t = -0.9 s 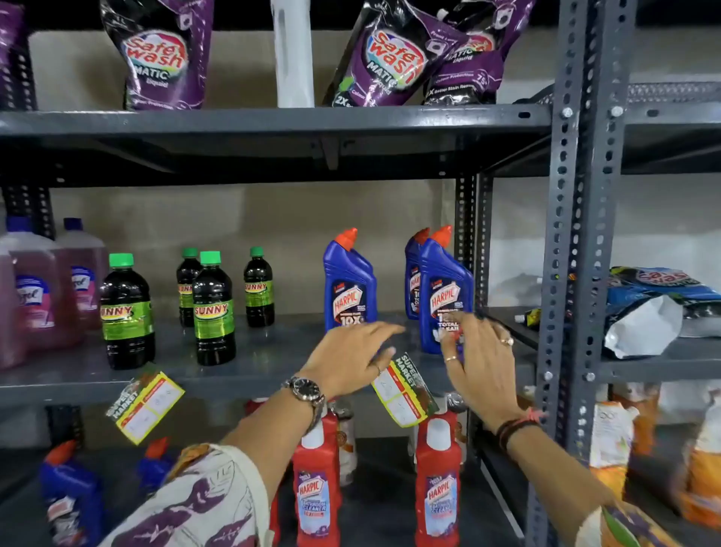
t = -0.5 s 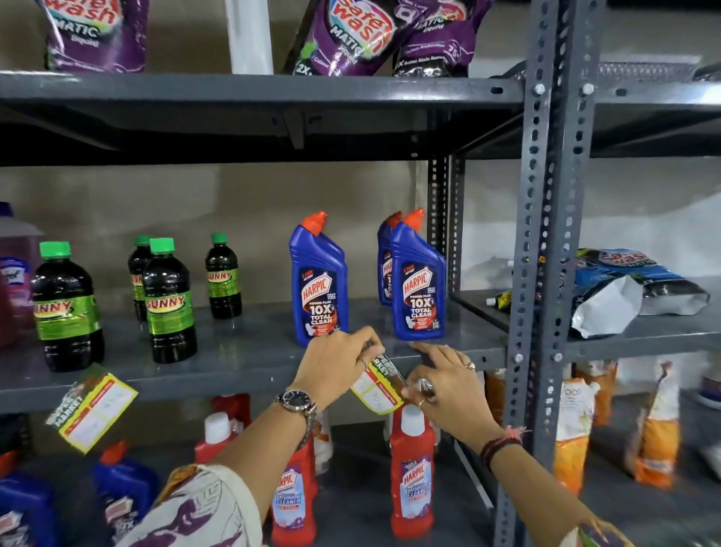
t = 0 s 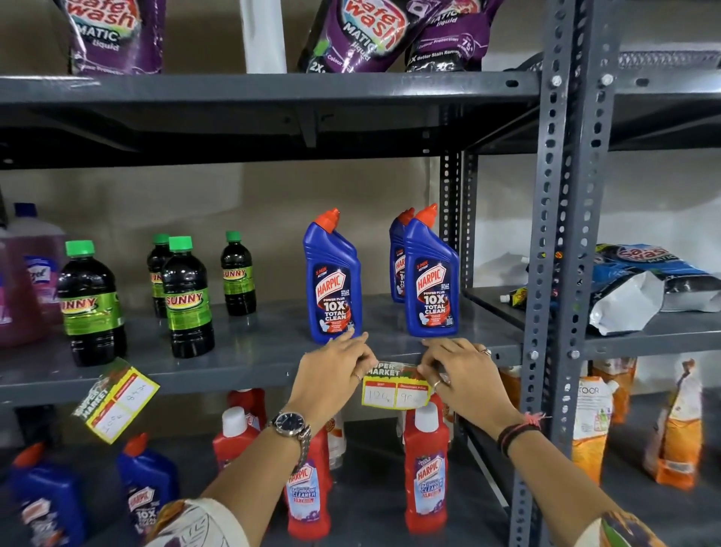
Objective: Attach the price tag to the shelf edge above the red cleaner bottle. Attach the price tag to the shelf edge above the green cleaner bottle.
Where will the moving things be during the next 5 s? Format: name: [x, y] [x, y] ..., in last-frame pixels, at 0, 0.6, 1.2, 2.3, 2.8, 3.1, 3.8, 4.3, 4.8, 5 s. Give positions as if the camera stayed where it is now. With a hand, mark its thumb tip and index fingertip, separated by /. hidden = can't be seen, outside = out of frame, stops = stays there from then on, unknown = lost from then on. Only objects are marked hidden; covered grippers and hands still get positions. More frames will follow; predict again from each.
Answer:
yellow supermarket price tag: [116, 400] [116, 400] [116, 400] [116, 400] [104, 404] stops
left hand: [375, 360]/[371, 357] [379, 358]/[365, 356] [385, 353]/[363, 348] [56, 399]/[56, 397] [63, 393]/[69, 394] [63, 382]/[67, 384] [82, 383]/[72, 391] [98, 382]/[65, 381] [80, 385]/[60, 380] outside/[19, 372]
right hand: [420, 370]/[425, 361] [418, 359]/[427, 352] [416, 357]/[431, 346] [138, 381]/[144, 362] [122, 363]/[124, 365] [135, 375]/[129, 379] [141, 385]/[133, 387] [109, 379]/[139, 353] [156, 380]/[143, 365] [137, 374]/[120, 360]

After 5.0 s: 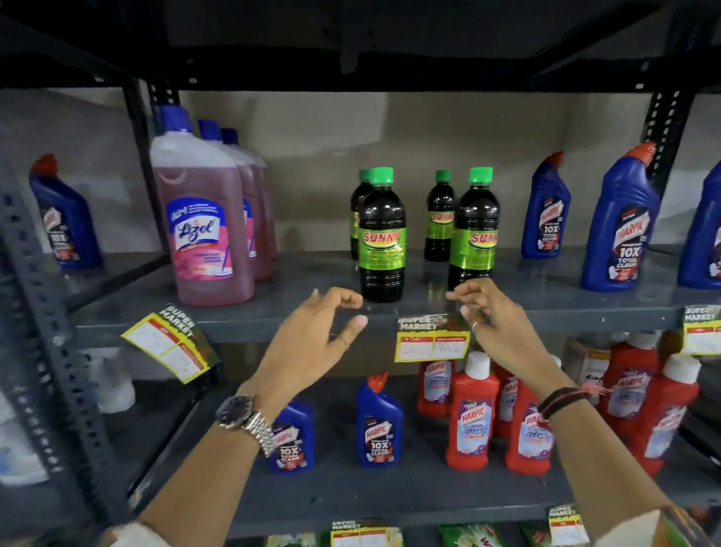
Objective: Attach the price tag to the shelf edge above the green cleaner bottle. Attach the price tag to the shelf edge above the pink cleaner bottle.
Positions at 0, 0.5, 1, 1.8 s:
yellow supermarket price tag: [171, 342] [172, 344] [192, 339] [201, 348]
left hand: [363, 318]/[358, 305] [161, 311]/[167, 305] [150, 312]/[150, 315] [164, 331]/[149, 330]
right hand: [466, 313]/[455, 297] [195, 354]/[216, 346] [215, 321]/[222, 323] [215, 335]/[223, 320]

